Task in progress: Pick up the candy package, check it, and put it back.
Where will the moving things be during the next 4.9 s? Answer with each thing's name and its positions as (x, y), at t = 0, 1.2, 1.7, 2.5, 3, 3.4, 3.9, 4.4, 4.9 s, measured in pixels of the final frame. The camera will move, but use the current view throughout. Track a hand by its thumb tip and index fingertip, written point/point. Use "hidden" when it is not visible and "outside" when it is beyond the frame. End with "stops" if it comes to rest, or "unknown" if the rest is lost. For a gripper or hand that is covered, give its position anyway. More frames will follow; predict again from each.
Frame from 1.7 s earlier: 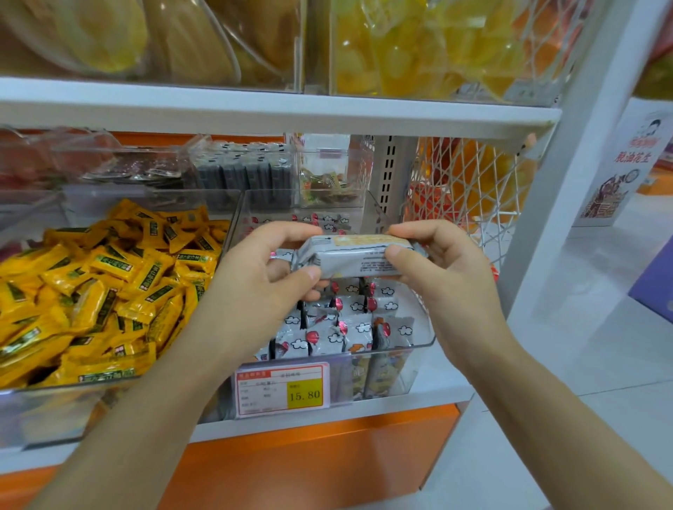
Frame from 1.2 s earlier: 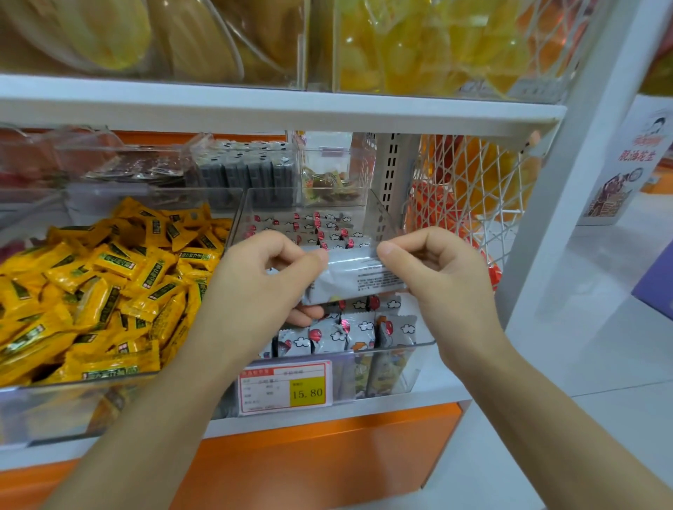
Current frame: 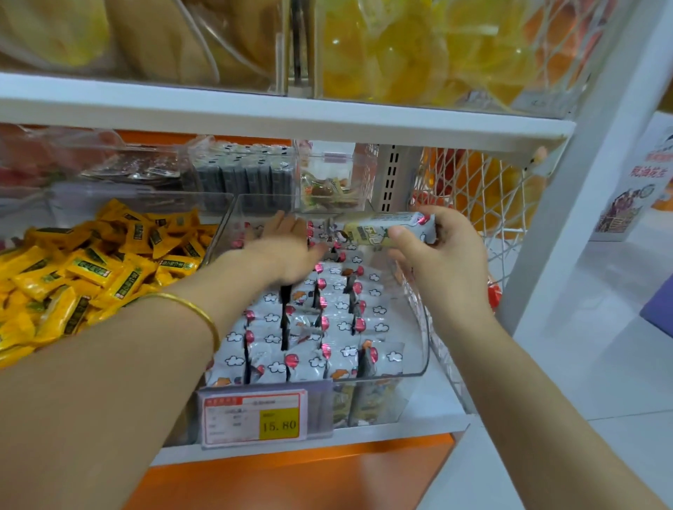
silver cartoon candy packet: hidden hidden (300, 210) (330, 255) (325, 248) (333, 243) (336, 249) (330, 261) (336, 283)
left hand: (327, 246)/(300, 234) (322, 272)/(294, 247) (321, 270)/(296, 248) (260, 244)/(274, 240) (243, 235)/(267, 246) (262, 245)/(273, 238) (279, 264)/(293, 240) (295, 269)/(298, 226) (320, 280)/(312, 266)
right hand: (389, 221)/(409, 201) (299, 199)/(290, 196) (302, 185)/(302, 190) (380, 262)/(378, 250) (389, 246)/(386, 247) (404, 244)/(398, 245) (391, 249)/(394, 246) (363, 258)/(362, 224) (358, 259)/(354, 261)

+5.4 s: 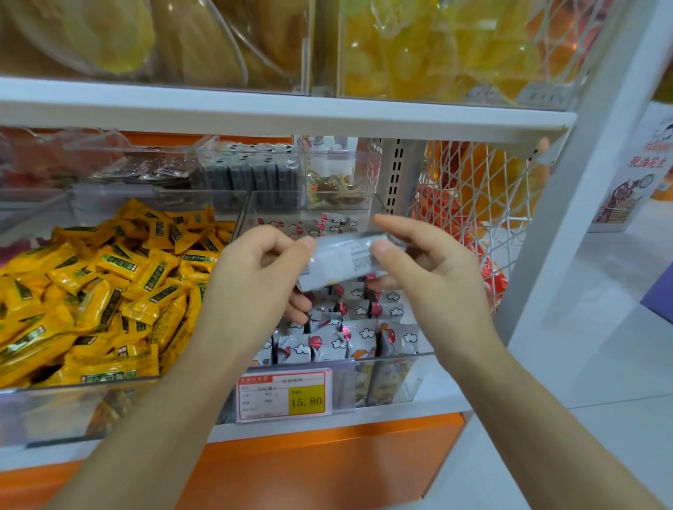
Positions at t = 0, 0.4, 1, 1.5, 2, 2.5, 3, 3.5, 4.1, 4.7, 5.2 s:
silver cartoon candy packet: (345, 260) (340, 241) (377, 198) (341, 186) (310, 210) hidden hidden hidden hidden hidden hidden
silver cartoon candy packet: (361, 343) (361, 343) (361, 343) (361, 343) (361, 343) (361, 343) (361, 343) (381, 272) (349, 237) (369, 237) (360, 241)
left hand: (308, 237)/(304, 262) (315, 250)/(328, 246) (327, 220)/(309, 243) (330, 227)/(309, 251) (322, 246)/(313, 234) (341, 281)/(329, 257) (337, 307)/(330, 273) (325, 248)/(338, 232) (286, 224)/(299, 237) (325, 272)/(335, 240) (312, 258)/(316, 227)
right hand: (371, 245)/(369, 215) (375, 244)/(371, 201) (380, 188)/(400, 180) (344, 172)/(356, 160) (300, 208)/(305, 200) (358, 203)/(336, 202) (347, 324)/(348, 312) (419, 227)/(425, 235) (398, 244)/(398, 231) (429, 233)/(420, 228) (416, 224)/(409, 227)

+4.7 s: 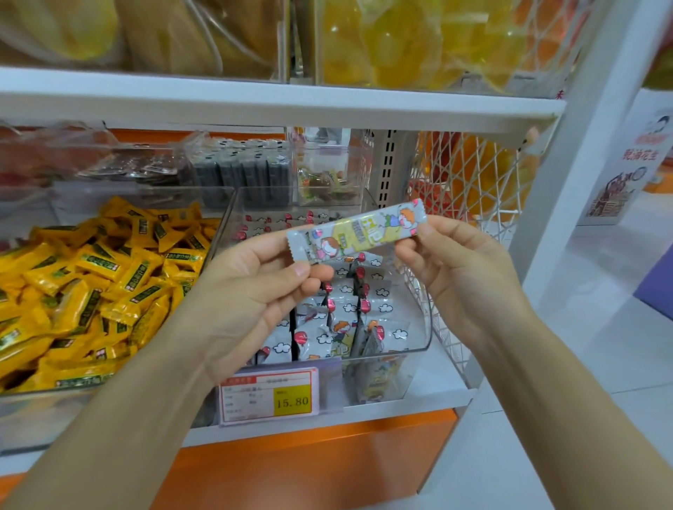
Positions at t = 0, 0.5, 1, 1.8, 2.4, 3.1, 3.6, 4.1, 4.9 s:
silver cartoon candy packet: (355, 232) (346, 236) (346, 251) (333, 256) (367, 297) (346, 342) stops
silver cartoon candy packet: (344, 308) (344, 308) (344, 308) (344, 308) (344, 308) (344, 308) (350, 285) (332, 248) (350, 231)
left hand: (309, 269)/(319, 236) (297, 255)/(300, 223) (306, 249)/(309, 214) (293, 234)/(288, 262) (323, 328)/(320, 325) (316, 320)/(320, 321) (311, 282)/(321, 254) (294, 237)/(305, 240) (293, 255)/(307, 267)
right hand: (416, 228)/(408, 223) (402, 218)/(396, 221) (375, 247)/(378, 230) (361, 251)/(356, 212) (360, 275)/(372, 247) (364, 282)/(337, 283) (357, 244)/(360, 253) (380, 232)/(379, 233) (406, 229)/(404, 223)

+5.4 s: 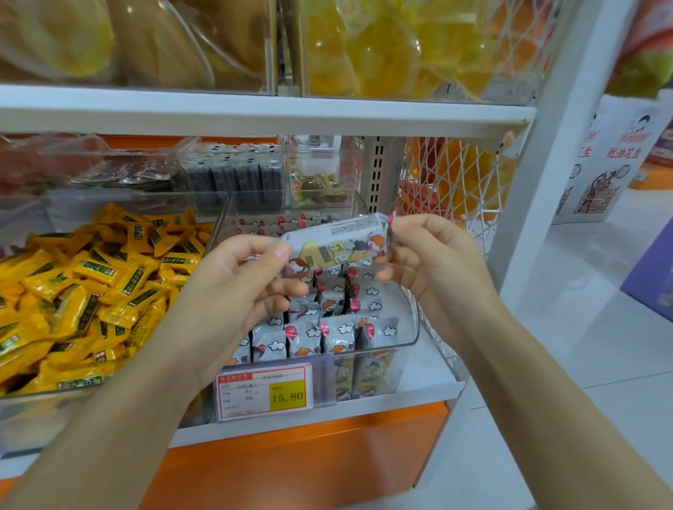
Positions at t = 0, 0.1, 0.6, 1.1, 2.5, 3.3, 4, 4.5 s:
silver cartoon candy packet: (334, 242) (330, 241) (325, 255) (329, 263) (345, 274) (334, 310) (334, 310) hidden
silver cartoon candy packet: hidden hidden hidden hidden hidden hidden (343, 271) (329, 239)
left hand: (289, 247)/(293, 249) (285, 246)/(292, 240) (287, 249)/(293, 227) (304, 264)/(303, 244) (302, 291)/(297, 305) (298, 284)/(307, 285) (296, 266)/(307, 251) (276, 244)/(292, 247)
right hand: (388, 224)/(390, 233) (379, 219)/(384, 239) (356, 247)/(358, 230) (361, 236)/(366, 246) (328, 269)/(346, 238) (316, 275)/(316, 269) (357, 229)/(358, 234) (379, 215)/(376, 223)

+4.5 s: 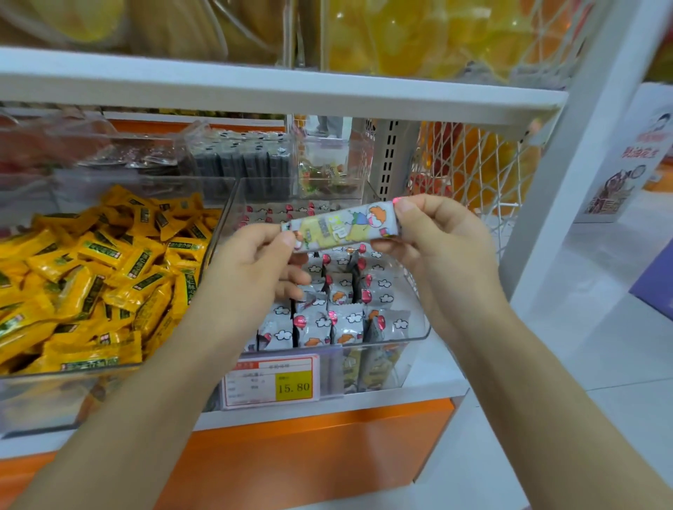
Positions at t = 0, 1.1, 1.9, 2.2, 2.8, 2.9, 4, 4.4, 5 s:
silver cartoon candy packet: (342, 227) (350, 218) (336, 237) (347, 251) (338, 249) (337, 243) (345, 257) hidden hidden
left hand: (286, 231)/(302, 235) (304, 247)/(299, 231) (303, 230)/(294, 197) (317, 248)/(319, 229) (299, 221)/(296, 247) (292, 215)/(300, 241) (349, 317)/(340, 301) (296, 278)/(313, 273) (287, 272)/(307, 266)
right hand: (394, 204)/(391, 211) (402, 215)/(396, 202) (373, 235)/(370, 203) (378, 223)/(373, 231) (365, 226)/(358, 216) (357, 254)/(349, 209) (326, 259)/(333, 224) (333, 274)/(321, 274) (338, 241)/(327, 235)

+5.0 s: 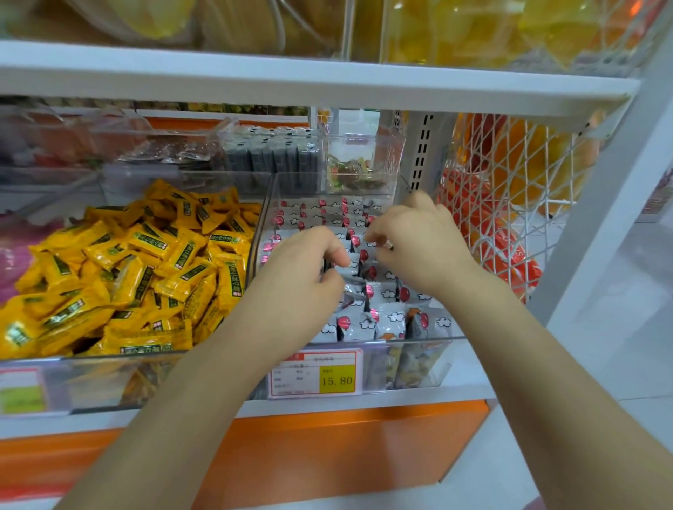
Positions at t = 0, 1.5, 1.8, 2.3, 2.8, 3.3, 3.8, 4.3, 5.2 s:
silver cartoon candy packet: hidden (391, 218) (394, 214) (375, 210) (394, 209) (395, 217) (374, 228) (391, 247) (398, 220)
left hand: (329, 266)/(349, 260) (318, 205)/(324, 223) (341, 218)/(346, 214) (317, 220)/(320, 227) (336, 226)/(337, 214) (336, 215)/(342, 210) (347, 235)/(350, 193) (378, 249)/(375, 224) (353, 203)/(367, 222)
right hand: (376, 237)/(364, 231) (442, 222)/(455, 215) (449, 216)/(456, 210) (437, 216)/(442, 189) (455, 218)/(465, 201) (447, 220)/(458, 207) (421, 238)/(422, 211) (422, 218)/(420, 226) (413, 233)/(423, 182)

